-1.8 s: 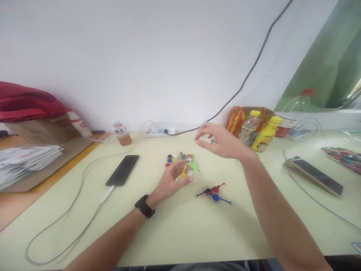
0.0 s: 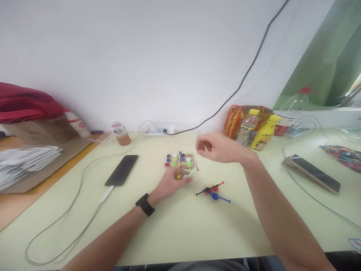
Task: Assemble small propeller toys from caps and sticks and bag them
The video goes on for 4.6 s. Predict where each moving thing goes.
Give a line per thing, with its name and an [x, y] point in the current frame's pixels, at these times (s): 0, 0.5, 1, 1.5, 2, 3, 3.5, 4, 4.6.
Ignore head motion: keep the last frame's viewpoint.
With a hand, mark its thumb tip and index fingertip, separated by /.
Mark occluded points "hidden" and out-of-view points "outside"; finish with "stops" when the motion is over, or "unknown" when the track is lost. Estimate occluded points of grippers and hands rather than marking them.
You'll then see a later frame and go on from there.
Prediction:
green propeller toy: [191, 172] [188, 172] [189, 172] [192, 173] [189, 179] hidden hidden [194, 181] [194, 181]
black and red propeller toys: [211, 190] [200, 195] [217, 190] [212, 154] [190, 151] [189, 165] [188, 174] [190, 176] [193, 175]
blue propeller toy: [214, 196] [214, 196] [214, 196] [214, 196] [214, 196] [214, 196] [214, 196] [216, 197] [223, 178]
left hand: [193, 179]/[191, 171] [191, 177]/[190, 169] [191, 177]/[190, 169] [192, 179]/[192, 173] [195, 183]/[193, 172] [196, 182]/[195, 178] [196, 181]/[197, 176] [196, 185]/[197, 174] [197, 184]/[195, 171]
right hand: [202, 154]/[200, 155] [209, 194]/[203, 193] [213, 188]/[210, 186] [213, 154]/[218, 153] [198, 148]/[198, 151] [194, 158]/[200, 163] [197, 154]/[199, 161] [227, 207]/[230, 214] [228, 182]/[227, 189]

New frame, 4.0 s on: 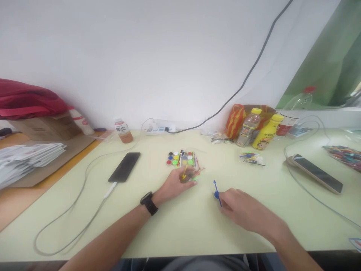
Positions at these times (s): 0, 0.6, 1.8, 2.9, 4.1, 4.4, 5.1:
clear plastic bag: [189, 173] [189, 173] [192, 175] [194, 185] stops
green propeller toy: [195, 178] [195, 178] [198, 181] [198, 193] [199, 200] stops
black and red propeller toys: [191, 174] [194, 172] hidden [199, 184] [200, 189] stops
blue propeller toy: [217, 194] [224, 175] hidden [192, 183] [193, 188] stops
left hand: [197, 183]/[198, 172] [198, 181]/[196, 168] [200, 185]/[200, 174] [196, 172]/[198, 172] [186, 166]/[189, 165] [185, 165]/[189, 165] [190, 167]/[191, 166]
right hand: [228, 204]/[231, 211] [229, 180]/[228, 186] [202, 161]/[200, 168] [202, 170]/[203, 174] [207, 167]/[202, 165] [209, 168]/[203, 167] [205, 168]/[203, 165]

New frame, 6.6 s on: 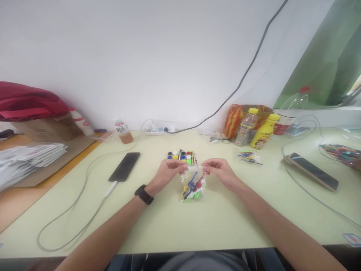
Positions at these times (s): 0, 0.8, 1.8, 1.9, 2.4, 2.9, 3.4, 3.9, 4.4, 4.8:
green propeller toy: [196, 195] [195, 192] [194, 188] [194, 188] [193, 189] [194, 187] [196, 188] [196, 193] [197, 195] [199, 196]
left hand: [187, 168]/[188, 167] [187, 168]/[188, 161] [187, 167]/[187, 162] [187, 168]/[187, 166] [187, 169]/[187, 164] [186, 169]/[186, 167] [189, 170]/[189, 166] [194, 174]/[195, 177] [193, 175]/[191, 177] [193, 176]/[187, 180]
right hand: [203, 168]/[201, 167] [202, 168]/[199, 163] [203, 166]/[201, 163] [202, 167]/[201, 166] [203, 166]/[200, 169] [204, 167]/[200, 166] [202, 168]/[199, 169] [199, 173]/[197, 176] [202, 176]/[205, 181] [204, 176]/[207, 181]

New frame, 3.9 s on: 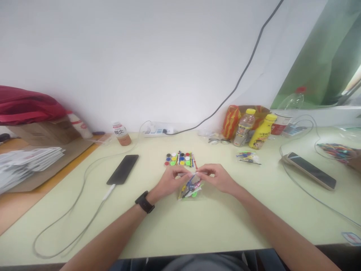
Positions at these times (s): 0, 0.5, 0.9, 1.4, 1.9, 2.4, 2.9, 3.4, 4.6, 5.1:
clear plastic bag: [191, 187] [193, 188] [195, 188] [199, 193] [255, 177] stops
green propeller toy: [195, 194] [196, 197] [198, 198] [202, 201] hidden hidden hidden hidden hidden hidden
blue propeller toy: [189, 185] [191, 187] [194, 188] [198, 191] hidden hidden hidden hidden hidden hidden
white cap: [187, 159] [187, 159] [187, 159] [187, 159] [187, 159] [187, 159] [187, 159] hidden [197, 179] [198, 178]
green cap: [188, 163] [188, 163] [188, 163] [188, 163] [188, 163] [188, 163] [188, 163] hidden [200, 185] [200, 186]
yellow cap: [182, 163] [182, 163] [182, 163] [182, 163] [182, 163] [182, 163] [182, 163] hidden [192, 189] [187, 181]
red cap: [187, 154] [187, 154] [187, 154] [187, 154] [187, 154] [187, 154] [187, 154] hidden [194, 173] hidden
blue cap: [182, 159] [182, 159] [182, 159] [182, 159] [182, 159] [182, 159] [182, 159] hidden [192, 182] [191, 178]
bunch of colored sticks: [193, 160] [193, 160] [193, 160] [193, 160] [193, 160] [193, 160] [193, 160] hidden [204, 180] [203, 180]
left hand: [193, 175]/[194, 178] [192, 177]/[190, 179] [192, 178]/[186, 182] [193, 179]/[191, 181] [193, 181]/[191, 186] [193, 182]/[191, 187] [189, 175]/[189, 178] [179, 167]/[183, 163] [193, 178]/[197, 176] [194, 183]/[199, 174]
right hand: [198, 175]/[196, 177] [201, 177]/[204, 182] [203, 177]/[206, 182] [209, 182]/[213, 189] [261, 186]/[257, 191] [244, 181]/[247, 186] [197, 173]/[195, 166] [183, 162]/[181, 162] [203, 175]/[202, 174] [208, 172]/[203, 173]

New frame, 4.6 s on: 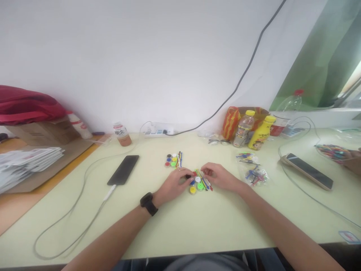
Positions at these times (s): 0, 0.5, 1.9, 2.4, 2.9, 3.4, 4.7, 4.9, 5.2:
green cap: [200, 186] [200, 186] [200, 186] [200, 186] [199, 170] stops
yellow cap: [193, 190] [188, 182] [187, 179] [195, 177] [194, 165] stops
red cap: [195, 174] hidden [200, 161] stops
blue cap: [192, 183] [192, 179] [194, 176] [200, 173] [200, 165] stops
black cap: hidden hidden [193, 172] [193, 170] [189, 163] stops
bunch of colored sticks: [205, 181] [203, 180] [212, 180] [212, 179] [212, 179] [213, 176] hidden hidden hidden
white stick: hidden hidden hidden hidden hidden [210, 168] [192, 181] stops
left hand: [194, 178]/[198, 177] [195, 183]/[200, 175] [193, 183]/[196, 173] [198, 189]/[200, 179] [198, 190]/[202, 172] [195, 185]/[199, 180] [199, 187]/[198, 180] [200, 188]/[200, 179] [198, 181]/[200, 179]
right hand: [204, 176]/[202, 175] [208, 173]/[204, 173] [207, 173]/[204, 173] [204, 174]/[203, 176] [202, 177]/[201, 178] [211, 172]/[215, 173] [201, 174]/[201, 177] [199, 178]/[199, 180] [199, 179]/[199, 180]

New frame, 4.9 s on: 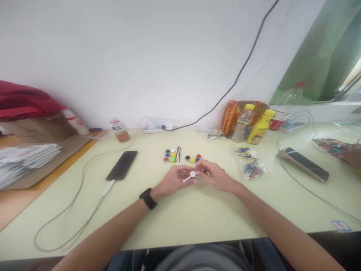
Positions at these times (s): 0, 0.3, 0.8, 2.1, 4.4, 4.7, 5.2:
bunch of colored sticks: hidden hidden hidden [208, 163] [210, 170] stops
right hand: [196, 173]/[196, 174] [197, 174]/[197, 175] [196, 175]/[197, 177] [198, 176]/[198, 179] [211, 164]/[212, 167] stops

